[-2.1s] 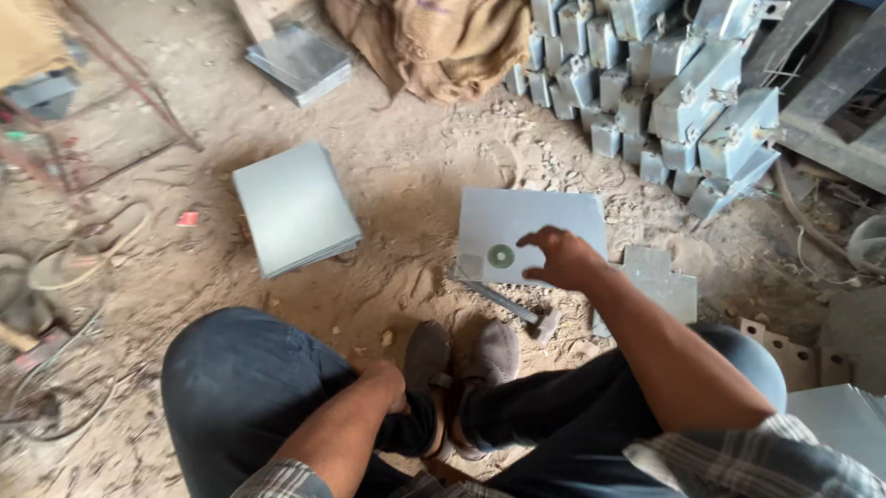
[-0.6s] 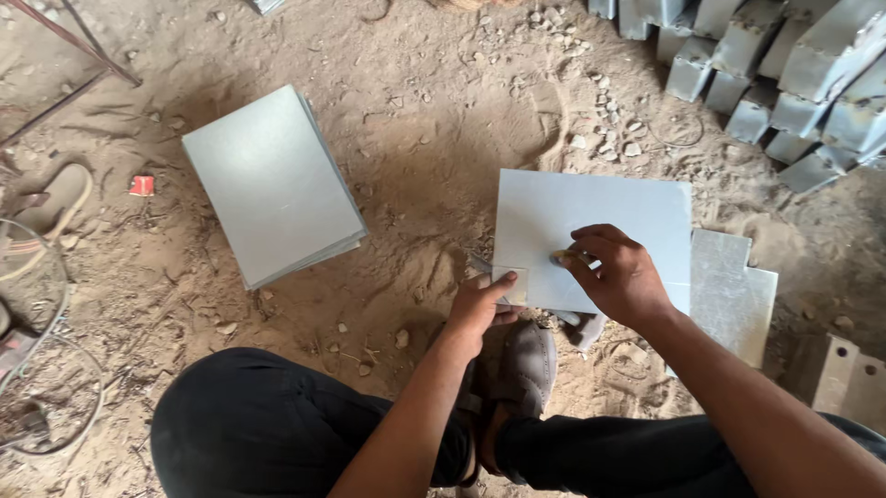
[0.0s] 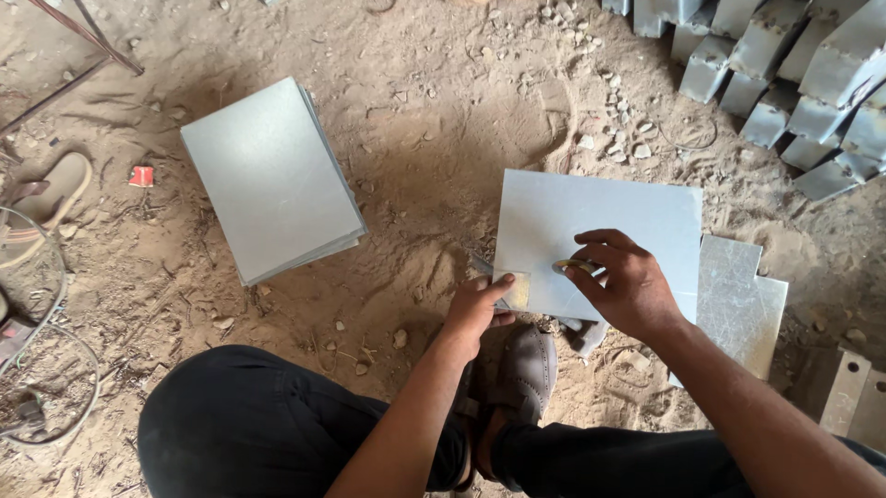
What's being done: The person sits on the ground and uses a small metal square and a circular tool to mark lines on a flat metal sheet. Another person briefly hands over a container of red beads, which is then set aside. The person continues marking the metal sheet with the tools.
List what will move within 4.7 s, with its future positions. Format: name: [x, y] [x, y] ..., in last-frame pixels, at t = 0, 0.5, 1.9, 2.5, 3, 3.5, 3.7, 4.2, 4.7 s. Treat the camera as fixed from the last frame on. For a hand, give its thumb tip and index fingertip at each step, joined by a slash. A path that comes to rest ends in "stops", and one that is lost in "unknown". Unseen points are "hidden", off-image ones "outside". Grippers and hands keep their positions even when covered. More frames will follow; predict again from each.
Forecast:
yellow-green circular disc tool: [572, 266] [576, 267] [578, 265] [610, 254] [599, 246] stops
left hand: [509, 278]/[512, 283] [513, 281]/[513, 289] [470, 247]/[477, 253] [484, 254]/[485, 254] [510, 278]/[502, 269] [509, 282]/[500, 268] [508, 280]/[504, 269] [502, 266]/[504, 268] [466, 255]/[490, 270]
right hand: [569, 273]/[570, 263] [569, 272]/[570, 263] [571, 271]/[572, 260] [606, 251]/[599, 248] [595, 252]/[585, 240] stops

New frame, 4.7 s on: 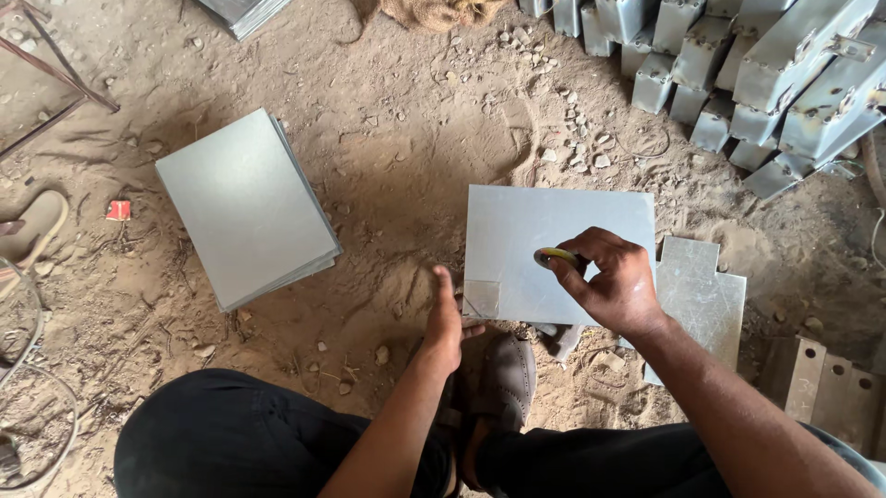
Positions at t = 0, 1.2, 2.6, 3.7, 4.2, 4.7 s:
yellow-green circular disc tool: [556, 259] [570, 259] [567, 267] [517, 292] [514, 294] [514, 341]
left hand: [440, 273]/[466, 285] [484, 328]/[476, 282] [490, 298]/[485, 293] [484, 297]/[495, 298] stops
right hand: [555, 264]/[548, 254] [568, 261]/[569, 252] [563, 269]/[559, 257] [517, 293]/[522, 272] [511, 292]/[518, 281] [506, 336]/[508, 328]

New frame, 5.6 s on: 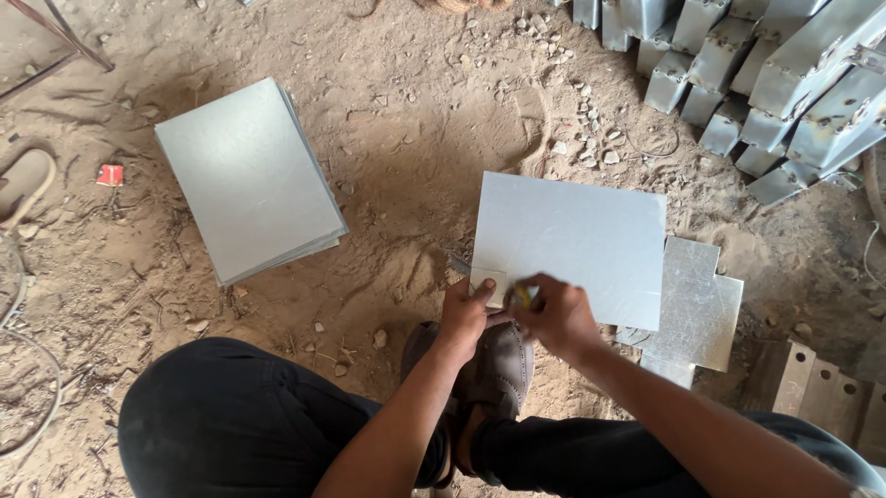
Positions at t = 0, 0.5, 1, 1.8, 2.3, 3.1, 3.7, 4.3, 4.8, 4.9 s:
flat rectangular metal sheet: [570, 249] [569, 245] [575, 246] [571, 246] [574, 248] [566, 249] [558, 249] [553, 253] [552, 254] [546, 255]
yellow-green circular disc tool: [521, 299] [527, 268] [520, 386] [513, 360] [530, 271] [529, 264] [515, 261] [488, 257] [474, 258] [473, 261]
right hand: [512, 310]/[513, 296] [522, 278]/[527, 254] [511, 364]/[500, 354] [506, 349]/[500, 339] [527, 281]/[529, 252] [537, 270]/[532, 249] [519, 267]/[517, 251] [490, 262]/[489, 252] [481, 263]/[476, 256] [478, 265]/[475, 259]

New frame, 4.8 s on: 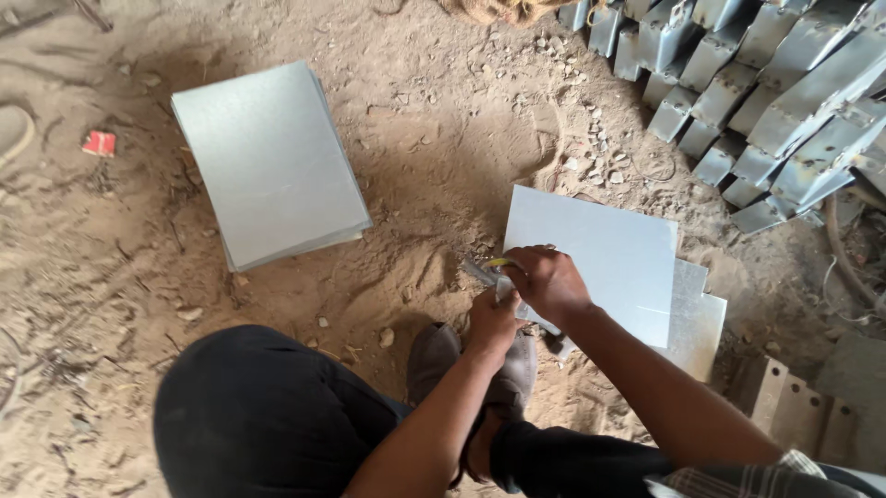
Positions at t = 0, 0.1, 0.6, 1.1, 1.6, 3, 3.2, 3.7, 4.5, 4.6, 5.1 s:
flat rectangular metal sheet: [587, 264] [583, 264] [586, 265] [589, 263] [589, 264] [584, 261] [582, 253] [577, 251] [558, 239] stops
small metal square: [511, 293] [509, 295] [510, 297] [512, 295] [513, 295] [506, 292] [506, 287] [507, 283] [530, 347] [536, 355] [484, 262]
yellow-green circular disc tool: [504, 263] [503, 266] [524, 269] [539, 271] [525, 268] [548, 281] [539, 343] [565, 332] [608, 315] [609, 318] [578, 329]
left hand: [517, 289]/[524, 292] [515, 288]/[522, 291] [515, 290]/[522, 290] [516, 289]/[522, 287] [516, 287]/[524, 288] [511, 283]/[518, 282] [509, 280]/[513, 278] [531, 286]/[507, 273] [542, 355]/[538, 352] [543, 359]/[541, 354] [498, 267]/[473, 244]
right hand: [512, 268]/[506, 261] [510, 271]/[505, 264] [525, 270]/[523, 266] [533, 270]/[531, 267] [523, 269]/[521, 263] [542, 285]/[551, 267] [536, 341]/[534, 332] [577, 369]/[561, 340] [605, 321]/[611, 281] [606, 319]/[610, 279] [587, 343]/[580, 313]

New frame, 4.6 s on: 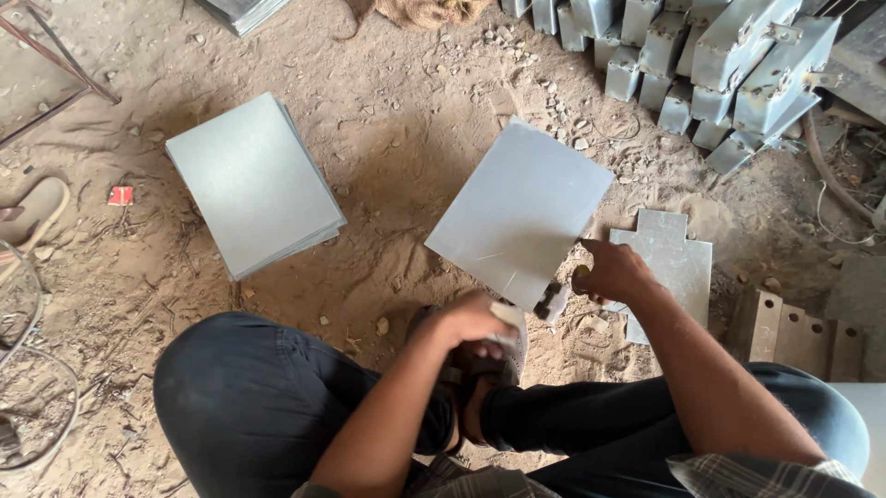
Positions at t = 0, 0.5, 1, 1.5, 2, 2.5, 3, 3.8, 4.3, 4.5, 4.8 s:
small metal square: [507, 320] [448, 242] [459, 259] [464, 259] [460, 253] [466, 260] [481, 270] stops
yellow-green circular disc tool: [581, 278] [549, 292] [577, 271] [585, 263] hidden hidden hidden hidden hidden hidden hidden
left hand: [511, 323]/[513, 319] [459, 244]/[436, 228] [471, 258]/[453, 261] [472, 259]/[457, 259] [463, 252]/[432, 221] [460, 254]/[440, 237] [473, 265]/[462, 263] stops
right hand: [576, 279]/[579, 241] [556, 303]/[551, 278] [576, 285]/[576, 254] [582, 271]/[590, 248] [596, 265]/[602, 250] [571, 276]/[588, 263] [578, 264]/[595, 263] [593, 257]/[598, 257] [589, 257]/[592, 257] [587, 256]/[590, 258] [581, 255]/[581, 255]

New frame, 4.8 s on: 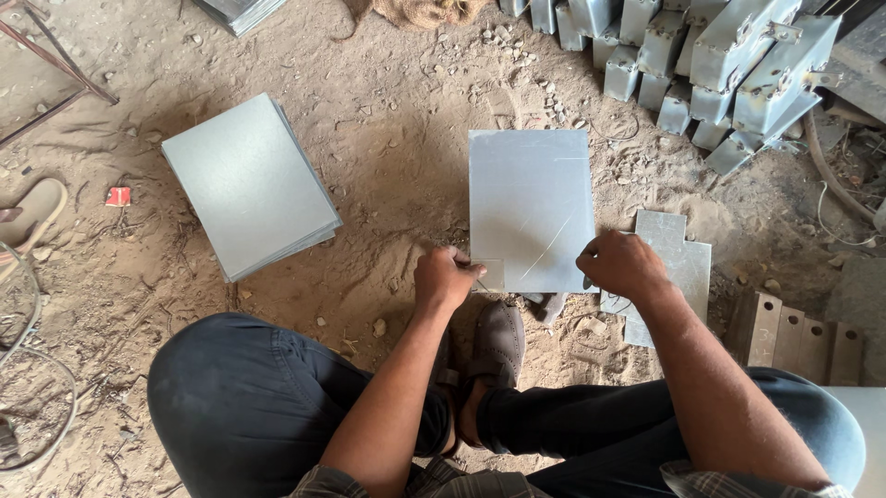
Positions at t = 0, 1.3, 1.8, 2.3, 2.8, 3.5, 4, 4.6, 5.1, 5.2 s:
left hand: [481, 268]/[469, 266] [485, 298]/[460, 289] [486, 298]/[461, 295] [487, 298]/[461, 296] [488, 297]/[459, 278] [491, 297]/[470, 256] [491, 299]/[470, 258] [491, 300]/[470, 259] [510, 295]/[450, 245] [498, 277]/[463, 259]

